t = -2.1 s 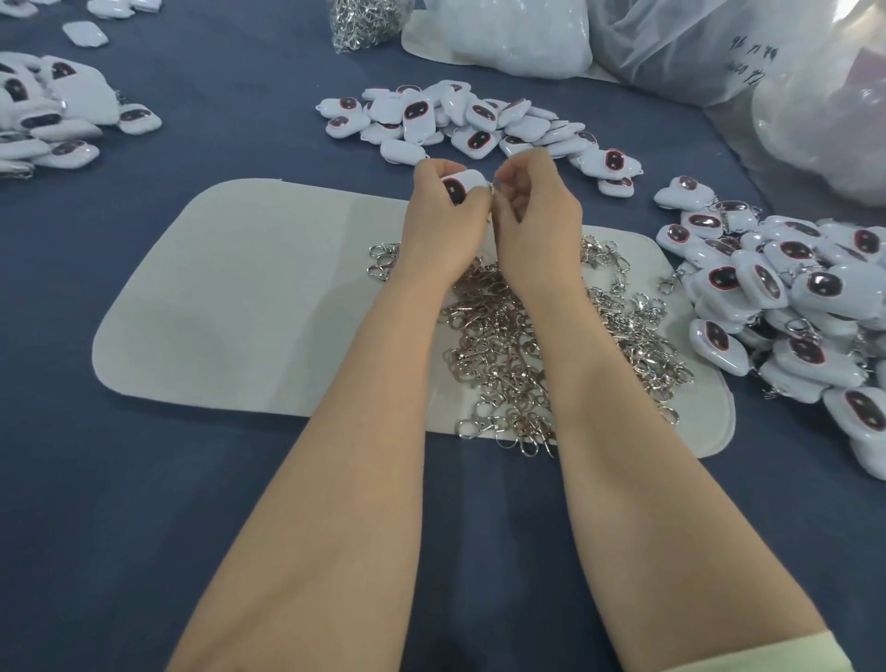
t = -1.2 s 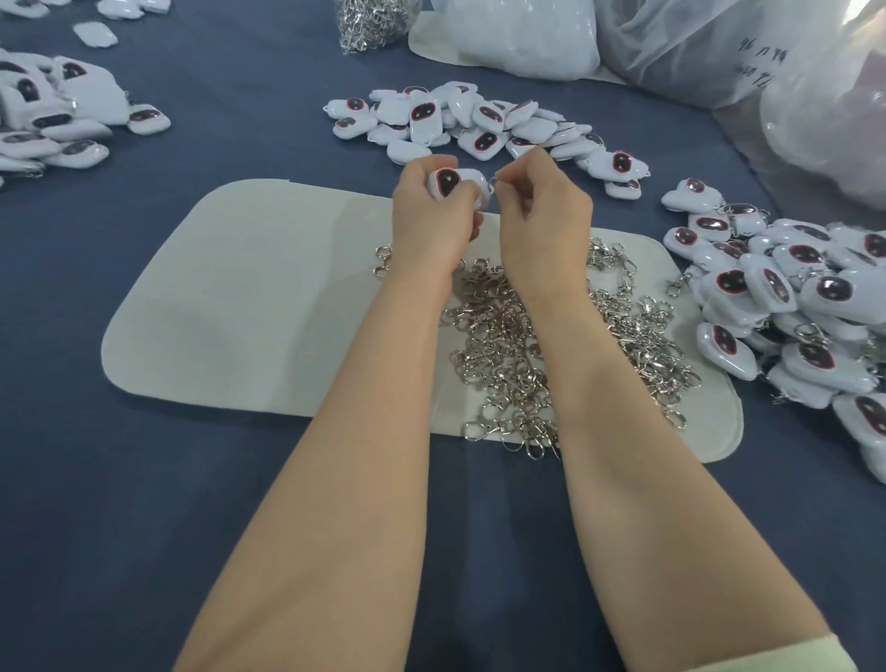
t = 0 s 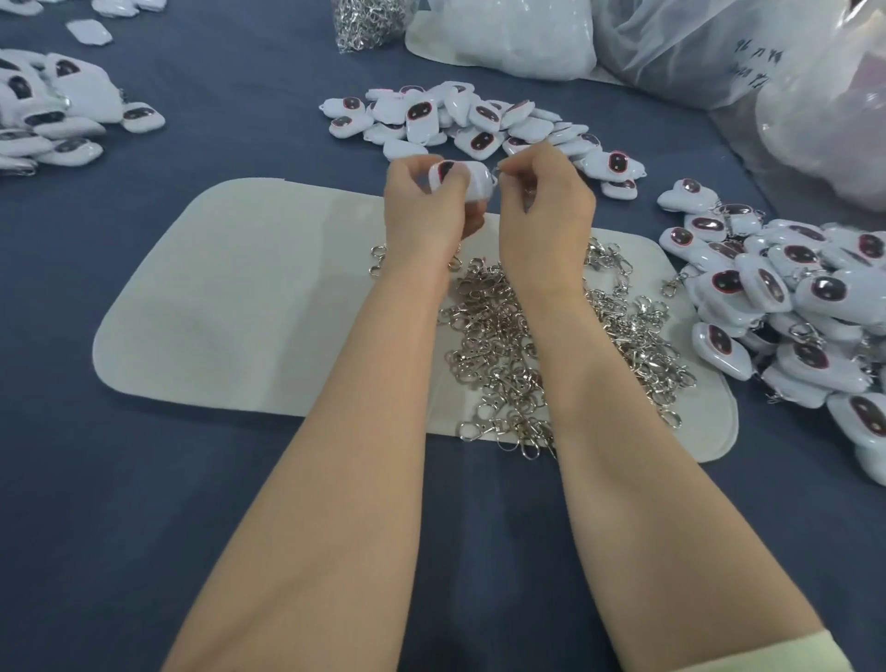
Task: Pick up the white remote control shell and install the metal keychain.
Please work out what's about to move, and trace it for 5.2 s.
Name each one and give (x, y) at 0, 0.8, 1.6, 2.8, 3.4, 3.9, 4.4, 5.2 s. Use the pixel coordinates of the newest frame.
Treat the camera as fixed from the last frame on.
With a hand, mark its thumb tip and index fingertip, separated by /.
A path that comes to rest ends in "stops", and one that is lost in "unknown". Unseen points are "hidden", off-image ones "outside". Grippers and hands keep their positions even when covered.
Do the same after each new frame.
white remote shell: (461, 179) (468, 182) (454, 166) (641, 224) stops
white remote shell: hidden hidden hidden hidden hidden (451, 172) (476, 248) (476, 248)
handful of white remote shells: (465, 123) (465, 123) (465, 123) (465, 123) (465, 123) (465, 123) (455, 107) (461, 123)
left hand: (456, 173)/(445, 164) (456, 179)/(461, 181) (448, 157)/(456, 125) (396, 142)/(401, 138) unknown
right hand: (516, 182)/(503, 178) (501, 173)/(494, 171) (498, 175)/(482, 160) (426, 171)/(420, 152) unknown

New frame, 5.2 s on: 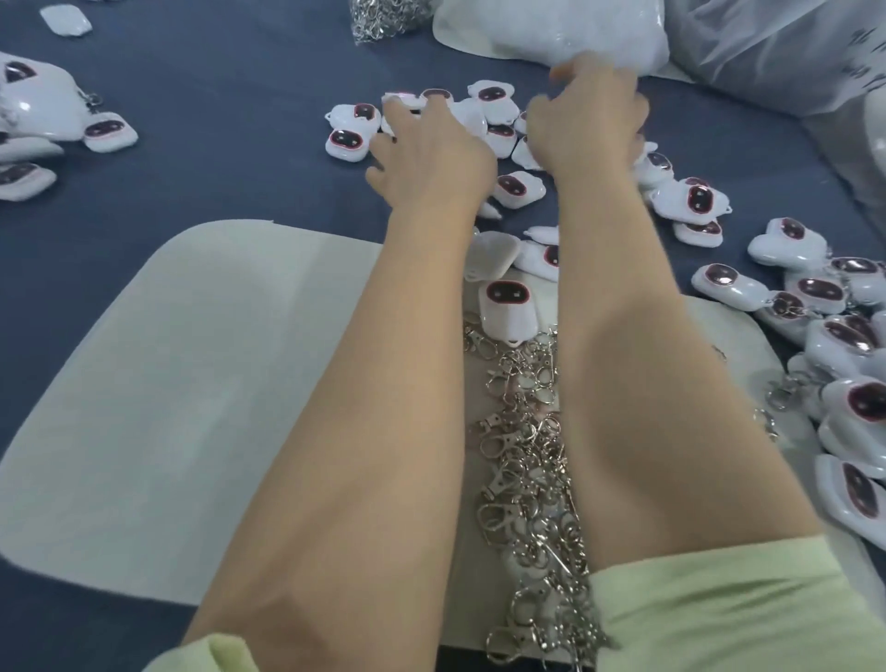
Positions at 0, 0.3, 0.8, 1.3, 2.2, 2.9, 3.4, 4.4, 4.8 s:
white remote shell: hidden hidden hidden hidden (623, 253) (485, 232) (450, 237) (459, 239) (468, 246)
metal keychain clasp: hidden hidden hidden hidden hidden hidden hidden (522, 337) (535, 308)
handful of white remote shells: (501, 150) (514, 195) (527, 246) (558, 311) (567, 483) stops
left hand: (458, 146)/(441, 118) (479, 175)/(472, 167) (495, 203)/(495, 182) (508, 211)/(510, 211) (498, 268)/(507, 233) (472, 252)/(481, 232) (475, 238)/(465, 235) (478, 259)/(486, 207) (480, 262)/(519, 240)
right hand: (555, 106)/(547, 91) (517, 165)/(530, 153) (510, 172)/(490, 170) (560, 221)/(558, 238) (655, 227)/(655, 216) (551, 266)/(536, 237) (467, 347)/(472, 333) (545, 312)/(528, 309) (555, 284)/(546, 284)

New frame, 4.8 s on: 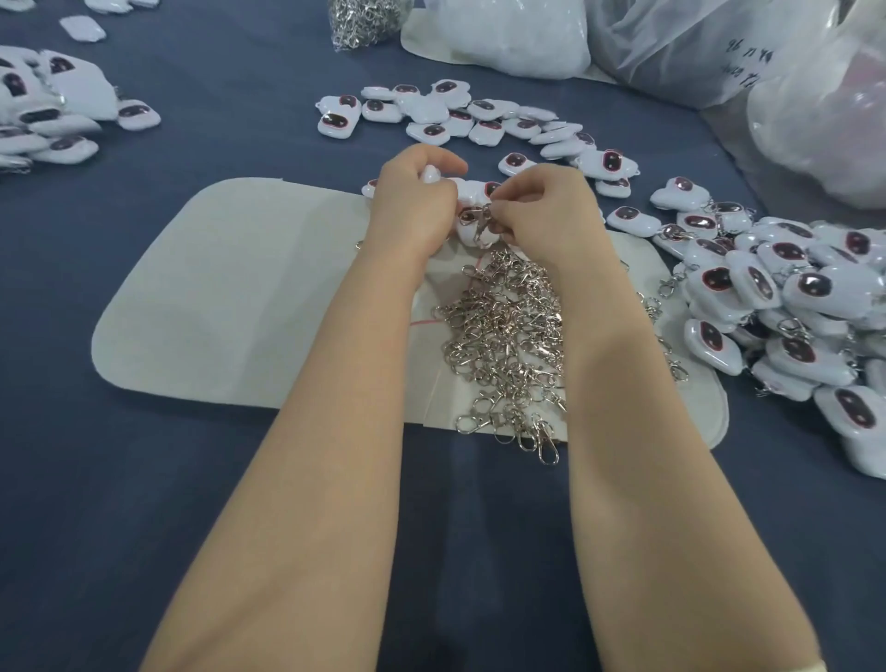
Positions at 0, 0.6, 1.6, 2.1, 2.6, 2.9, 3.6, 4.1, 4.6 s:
white remote shell: (432, 176) (451, 195) (464, 200) (459, 203) (454, 202) (456, 201) (454, 201) (450, 175) (447, 192)
metal keychain clasp: (483, 224) (480, 195) (488, 203) (489, 212) (483, 224) (481, 222) (472, 205) (490, 205) (496, 212)
left hand: (442, 191)/(467, 168) (487, 195)/(479, 194) (484, 196)/(491, 189) (486, 200)/(489, 204) (468, 200)/(480, 212) (461, 196)/(476, 203) (453, 195)/(466, 196) (475, 186)/(478, 170) (434, 140)/(431, 170)
right hand: (497, 208)/(488, 202) (500, 194)/(490, 182) (497, 211)/(487, 200) (501, 210)/(486, 193) (494, 204)/(487, 191) (492, 201)/(484, 189) (480, 203)/(478, 193) (503, 196)/(499, 184) (505, 190)/(506, 184)

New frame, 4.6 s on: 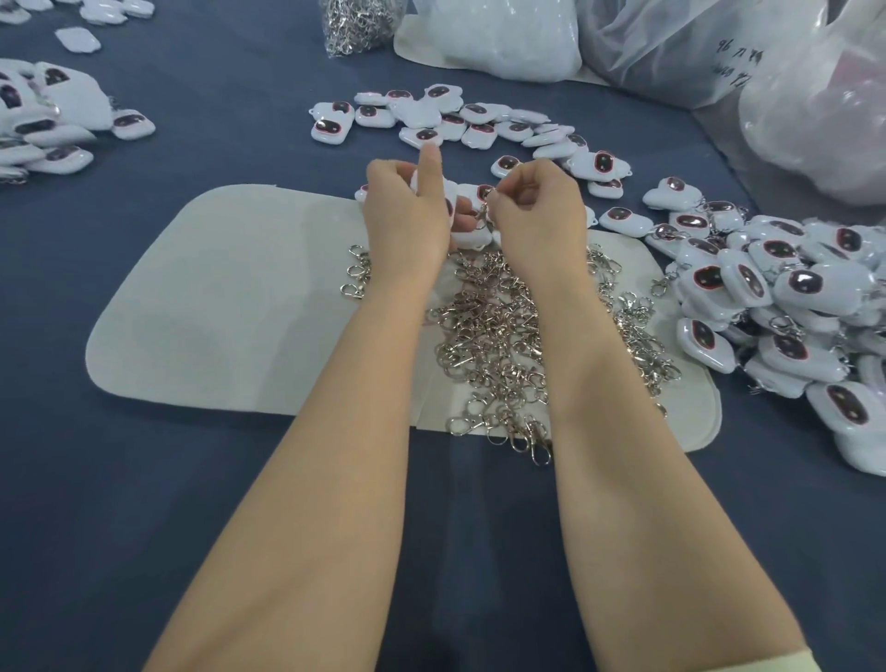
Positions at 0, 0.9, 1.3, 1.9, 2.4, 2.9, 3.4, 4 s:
white remote shell: (439, 195) (466, 222) (465, 220) (467, 210) (450, 197) (461, 202) (449, 201) (467, 195)
metal keychain clasp: (489, 215) (495, 218) (493, 220) (485, 194) (484, 204) (486, 189) (485, 199) (494, 199)
left hand: (425, 144)/(423, 174) (477, 217)/(462, 203) (476, 214)/(462, 198) (459, 207)/(465, 208) (462, 191)/(454, 176) (453, 188)/(463, 199) (455, 188)/(464, 197) (485, 190)/(485, 176)
right hand: (497, 193)/(498, 187) (507, 218)/(503, 210) (504, 220)/(498, 212) (491, 202)/(486, 191) (499, 205)/(487, 208) (494, 192)/(490, 192) (498, 188)/(491, 194) (504, 205)/(491, 212)

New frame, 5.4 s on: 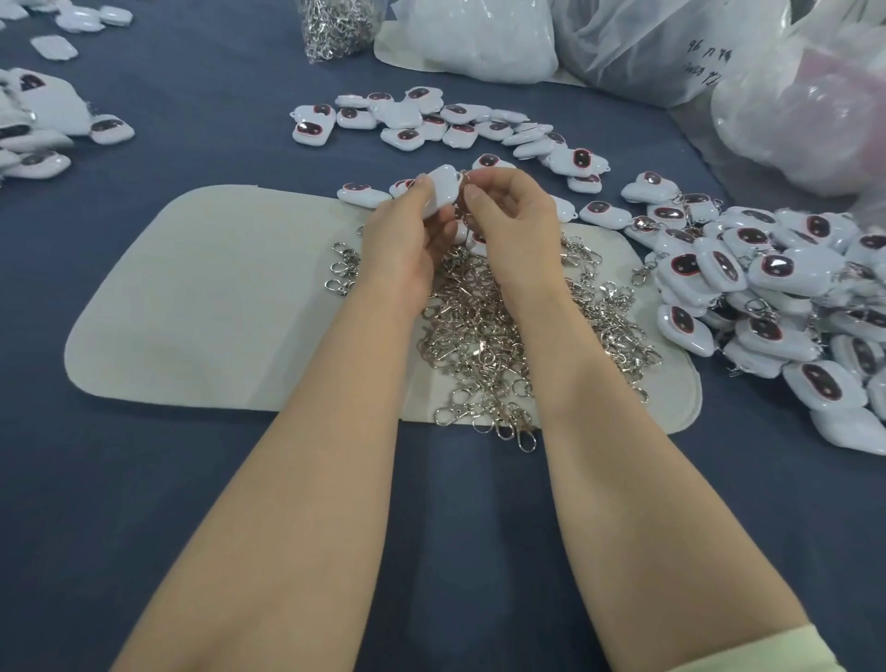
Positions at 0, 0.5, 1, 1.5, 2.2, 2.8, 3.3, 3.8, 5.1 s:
white remote shell: (440, 188) (444, 188) (436, 186) (451, 166) (703, 189) (679, 218) stops
metal keychain clasp: (462, 201) (468, 191) (470, 191) (469, 199) (681, 144) hidden hidden hidden hidden
white remote shell: (561, 208) (561, 208) (561, 208) (561, 208) (561, 208) (561, 208) (531, 222) (460, 176) (322, 100)
left hand: (428, 179)/(439, 186) (433, 181)/(445, 187) (430, 175)/(430, 171) (455, 166)/(451, 135) (422, 166)/(417, 157) (429, 181)/(429, 167) (431, 183)/(431, 169) (470, 155)/(462, 158) (322, 107)/(316, 106)
right hand: (471, 195)/(466, 181) (477, 185)/(471, 173) (482, 186)/(475, 187) (479, 195)/(470, 202) (631, 152)/(627, 155) (519, 222)/(538, 203) (520, 223)/(522, 206) (489, 148)/(478, 169) (386, 233)/(392, 209)

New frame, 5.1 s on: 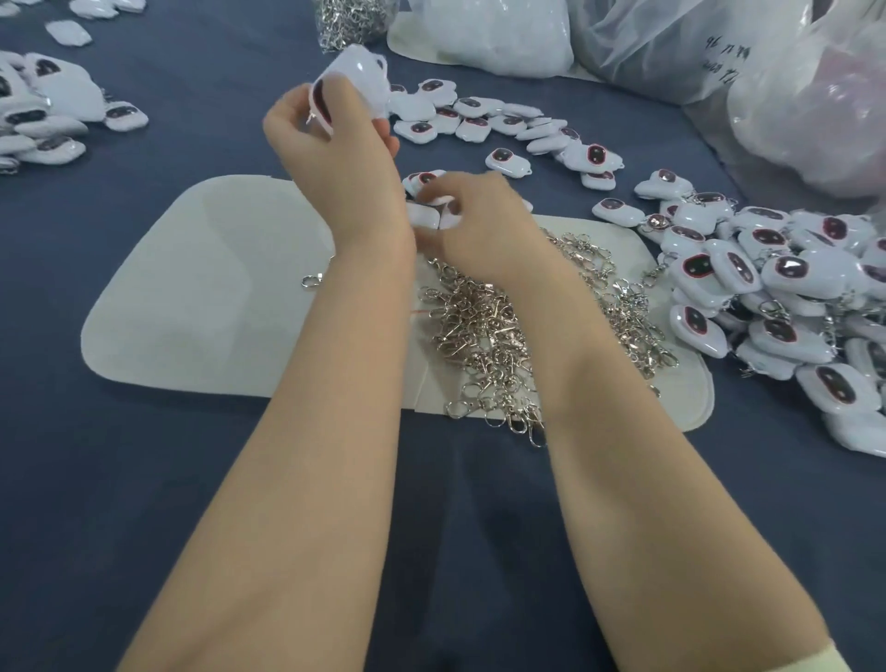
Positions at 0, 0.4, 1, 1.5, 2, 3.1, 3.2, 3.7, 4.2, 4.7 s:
white remote shell: (349, 89) (403, 83) (439, 189) (451, 198) (442, 200) (441, 197) (441, 197) (441, 198) (441, 200) (450, 199)
metal keychain clasp: hidden hidden (490, 172) (496, 171) (486, 171) (470, 196) (470, 197) (467, 186) (476, 197) (478, 198)
left hand: (340, 97)/(334, 96) (383, 80)/(369, 83) (444, 180)/(424, 167) (473, 194)/(483, 173) (467, 179)/(469, 179) (450, 183)/(456, 189) (453, 183)/(458, 188) (447, 179)/(453, 183) (458, 182)/(467, 183) (462, 184)/(470, 185)
right hand: (400, 226)/(405, 201) (399, 233)/(386, 231) (499, 185)/(495, 173) (496, 189)/(501, 174) (482, 189)/(488, 154) (479, 184)/(484, 177) (479, 185)/(482, 176) (466, 184)/(466, 176) (480, 180)/(480, 179) (482, 184)/(479, 183)

